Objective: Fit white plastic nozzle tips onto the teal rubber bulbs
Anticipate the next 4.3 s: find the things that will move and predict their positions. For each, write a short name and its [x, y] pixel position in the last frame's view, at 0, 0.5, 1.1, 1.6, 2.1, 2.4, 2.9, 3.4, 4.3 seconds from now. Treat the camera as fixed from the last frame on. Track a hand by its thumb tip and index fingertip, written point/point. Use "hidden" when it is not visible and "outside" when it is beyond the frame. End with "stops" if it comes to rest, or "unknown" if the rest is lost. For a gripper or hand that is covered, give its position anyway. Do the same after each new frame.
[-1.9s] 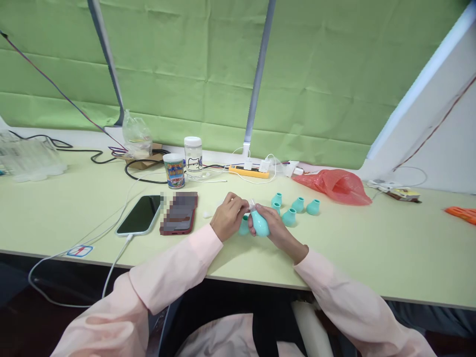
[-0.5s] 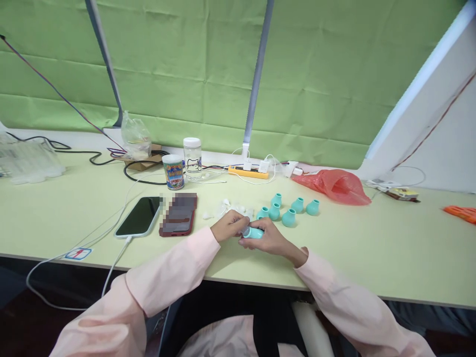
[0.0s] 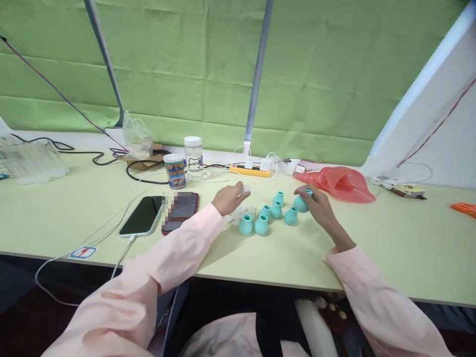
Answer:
teal rubber bulb: [301, 202] [304, 211] hidden hidden [335, 227] [335, 227] [338, 217] [326, 217] [323, 217]
teal rubber bulb: [262, 226] [262, 226] [264, 228] [267, 229] [283, 225] [292, 222] [305, 219] [306, 218] [293, 214]
teal rubber bulb: [291, 217] [291, 217] [294, 216] [302, 210] [317, 214] [316, 214] stops
left hand: [249, 194]/[243, 195] [257, 196]/[254, 193] [278, 224]/[263, 216] [276, 222]/[265, 218] [318, 215]/[306, 207] [321, 211]/[309, 211] [319, 214]/[311, 214] [322, 216]/[309, 206] [320, 195]/[306, 190]
right hand: [301, 191]/[296, 195] [300, 205]/[302, 206] [289, 213]/[293, 209] [301, 208]/[306, 210] [317, 210]/[319, 208] [318, 209]/[319, 207] [351, 195]/[337, 198] [326, 198]/[319, 198] [324, 200]/[322, 199]

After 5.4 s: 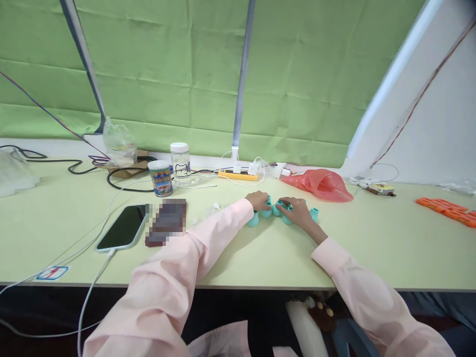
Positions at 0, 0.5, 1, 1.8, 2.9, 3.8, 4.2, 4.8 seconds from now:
teal rubber bulb: [253, 220] [253, 220] [253, 220] [253, 220] [253, 220] [253, 220] [253, 220] [266, 219]
teal rubber bulb: [314, 214] hidden hidden [304, 205] hidden hidden [306, 207] [306, 207]
left hand: [272, 211]/[267, 204] [273, 199]/[268, 195] [269, 196]/[268, 197] [275, 198]/[272, 195] [284, 203]/[283, 197] [274, 201]/[278, 196] [272, 213]/[266, 202] [274, 214]/[278, 208]
right hand: [277, 207]/[278, 202] [297, 196]/[295, 193] [300, 196]/[297, 198] [303, 203]/[307, 201] [287, 200]/[288, 196] [284, 201]/[281, 201] [275, 204]/[274, 196] [279, 208]/[278, 206]

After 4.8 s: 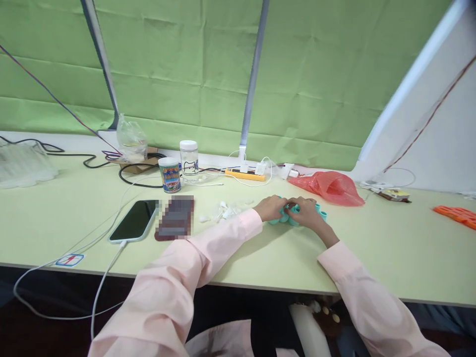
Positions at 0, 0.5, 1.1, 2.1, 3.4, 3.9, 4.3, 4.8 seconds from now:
left hand: [281, 215]/[285, 209] [278, 241]/[272, 229] [239, 225]/[239, 214] [232, 212]/[238, 212] [244, 222]/[249, 220] [244, 222]/[248, 220] [245, 222]/[248, 220] [249, 220]/[246, 220]
right hand: [286, 209]/[285, 207] [285, 211]/[288, 211] [247, 222]/[243, 211] [249, 225]/[245, 218] stops

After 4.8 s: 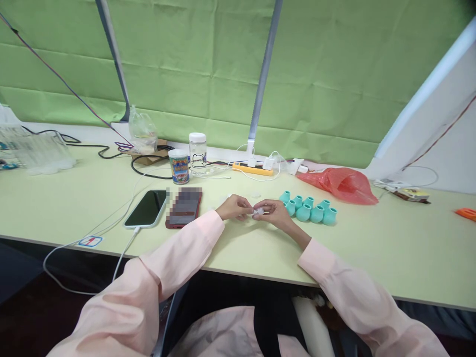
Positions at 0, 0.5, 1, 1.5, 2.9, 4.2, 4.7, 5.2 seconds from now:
teal rubber bulb: hidden hidden hidden [282, 206] [263, 212] [266, 211] [266, 212] [266, 215]
white plastic nozzle tip: [258, 211] [258, 211] [259, 213] [249, 205] [252, 207] [255, 207] [255, 207] [255, 211]
left hand: [256, 212]/[253, 212] [259, 209]/[254, 207] [258, 212]/[255, 207] [251, 198]/[255, 195] [252, 205]/[251, 200] [255, 203]/[254, 204] [259, 210]/[256, 206] [258, 215]/[258, 210]
right hand: [255, 219]/[254, 209] [256, 217]/[255, 208] [256, 220]/[254, 209] [268, 202]/[269, 193] [261, 213]/[265, 199] [264, 215]/[260, 209] [263, 216]/[261, 213] [260, 223]/[259, 219]

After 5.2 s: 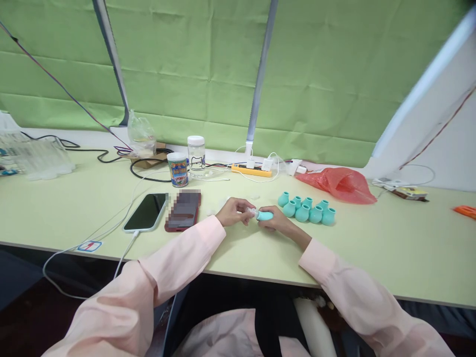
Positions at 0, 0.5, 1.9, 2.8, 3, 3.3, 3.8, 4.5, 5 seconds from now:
teal rubber bulb: [265, 216] [267, 221] [269, 223] [267, 211] [268, 211] [268, 212] [265, 215] [261, 221] [255, 220]
white plastic nozzle tip: hidden hidden hidden hidden [241, 205] [252, 205] [252, 206] [251, 206] [248, 204]
left hand: [257, 217]/[256, 211] [258, 220]/[258, 214] [258, 222]/[262, 216] [250, 215]/[252, 211] [249, 205]/[251, 205] [250, 199]/[250, 200] [250, 200]/[247, 200] [249, 200]/[250, 198] [246, 196]/[248, 199]
right hand: [259, 224]/[258, 220] [262, 229]/[258, 224] [261, 228]/[257, 226] [262, 215]/[261, 209] [263, 215]/[262, 210] [263, 215]/[263, 211] [258, 216]/[259, 215] [254, 214]/[255, 220] [248, 212]/[250, 218]

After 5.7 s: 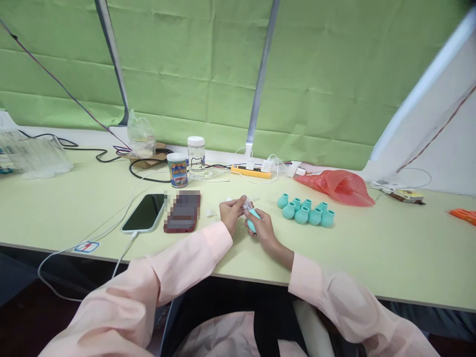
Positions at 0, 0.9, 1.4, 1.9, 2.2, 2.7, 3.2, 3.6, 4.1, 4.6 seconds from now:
teal rubber bulb: [253, 221] [255, 218] [255, 221] [266, 201] [267, 199] [270, 199] stops
white plastic nozzle tip: [247, 204] [247, 204] [248, 205] [263, 186] [266, 188] [272, 190] stops
left hand: [246, 197]/[249, 202] [247, 196]/[252, 202] [249, 195]/[254, 202] [245, 192]/[248, 192] [244, 213]/[246, 210] [237, 219]/[241, 218] [238, 217]/[240, 218] [238, 217]/[239, 220] [244, 213]/[246, 215] [247, 211]/[252, 209]
right hand: [246, 210]/[248, 216] [247, 211]/[248, 213] [248, 211]/[246, 211] [262, 195]/[261, 194] [263, 198]/[263, 195] [266, 200]/[274, 187] [255, 208]/[249, 202] [254, 214]/[246, 206] [255, 215]/[251, 209] [252, 213]/[250, 208]

